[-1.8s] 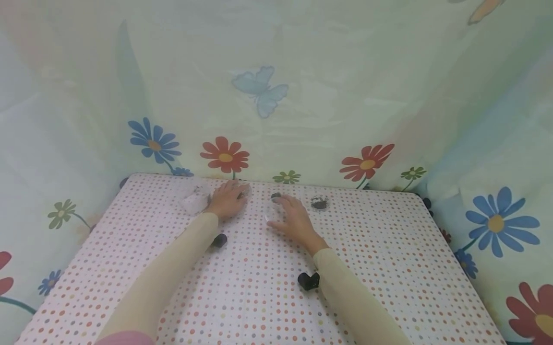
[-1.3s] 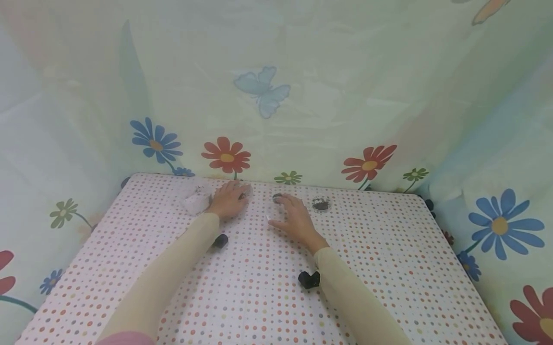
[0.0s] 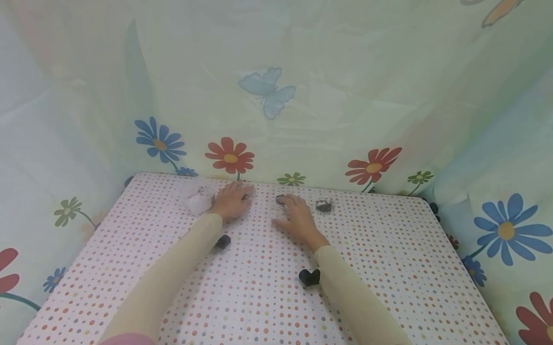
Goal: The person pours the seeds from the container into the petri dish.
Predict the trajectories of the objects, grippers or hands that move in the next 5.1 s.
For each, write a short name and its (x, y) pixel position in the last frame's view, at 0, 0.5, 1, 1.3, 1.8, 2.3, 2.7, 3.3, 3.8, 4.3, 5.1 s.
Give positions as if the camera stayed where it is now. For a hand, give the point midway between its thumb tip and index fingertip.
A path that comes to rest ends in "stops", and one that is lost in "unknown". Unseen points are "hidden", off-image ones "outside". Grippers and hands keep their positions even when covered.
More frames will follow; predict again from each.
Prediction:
small clear plastic container: (282, 210) (282, 209) (281, 206) (280, 205) (281, 203) (281, 201) stops
right hand: (288, 210) (288, 209) (288, 206) (287, 205) (288, 203) (288, 200) stops

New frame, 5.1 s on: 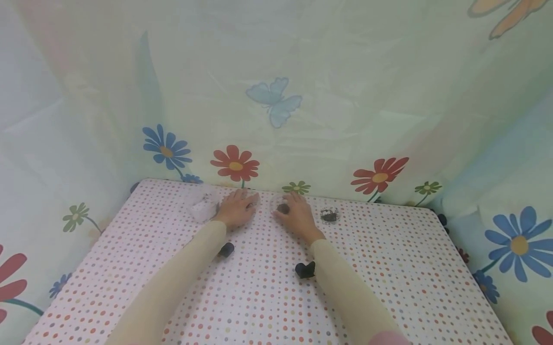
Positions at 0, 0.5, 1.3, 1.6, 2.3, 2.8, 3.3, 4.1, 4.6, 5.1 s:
small clear plastic container: (284, 206) (289, 207) (301, 213) (305, 217) (313, 222) (316, 225) (318, 227) (322, 232) (325, 238) (327, 243)
right hand: (291, 204) (297, 204) (308, 211) (311, 215) (318, 220) (321, 221) (324, 225) (328, 231) (330, 235) (332, 241)

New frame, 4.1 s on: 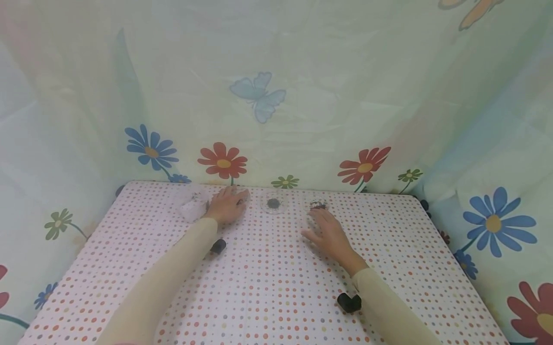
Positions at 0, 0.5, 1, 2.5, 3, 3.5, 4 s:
small clear plastic container: (313, 224) (316, 229) (317, 235) (322, 242) (320, 238) (319, 233) (321, 228)
right hand: (318, 223) (321, 226) (322, 232) (324, 241) (324, 237) (324, 233) (326, 227)

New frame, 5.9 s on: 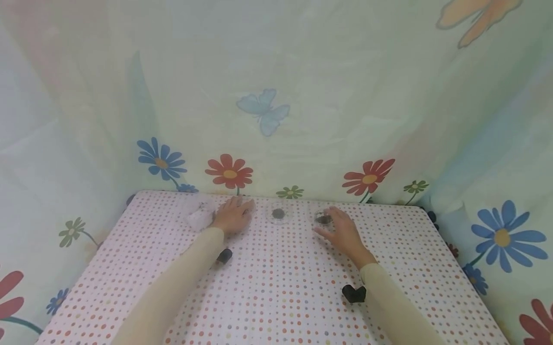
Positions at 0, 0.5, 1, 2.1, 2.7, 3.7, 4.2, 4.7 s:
small clear plastic container: (324, 221) (323, 217) (322, 217) (322, 216) (320, 213) (318, 213) stops
right hand: (332, 221) (330, 215) (330, 215) (329, 212) (327, 210) (325, 209) (324, 208) (321, 209)

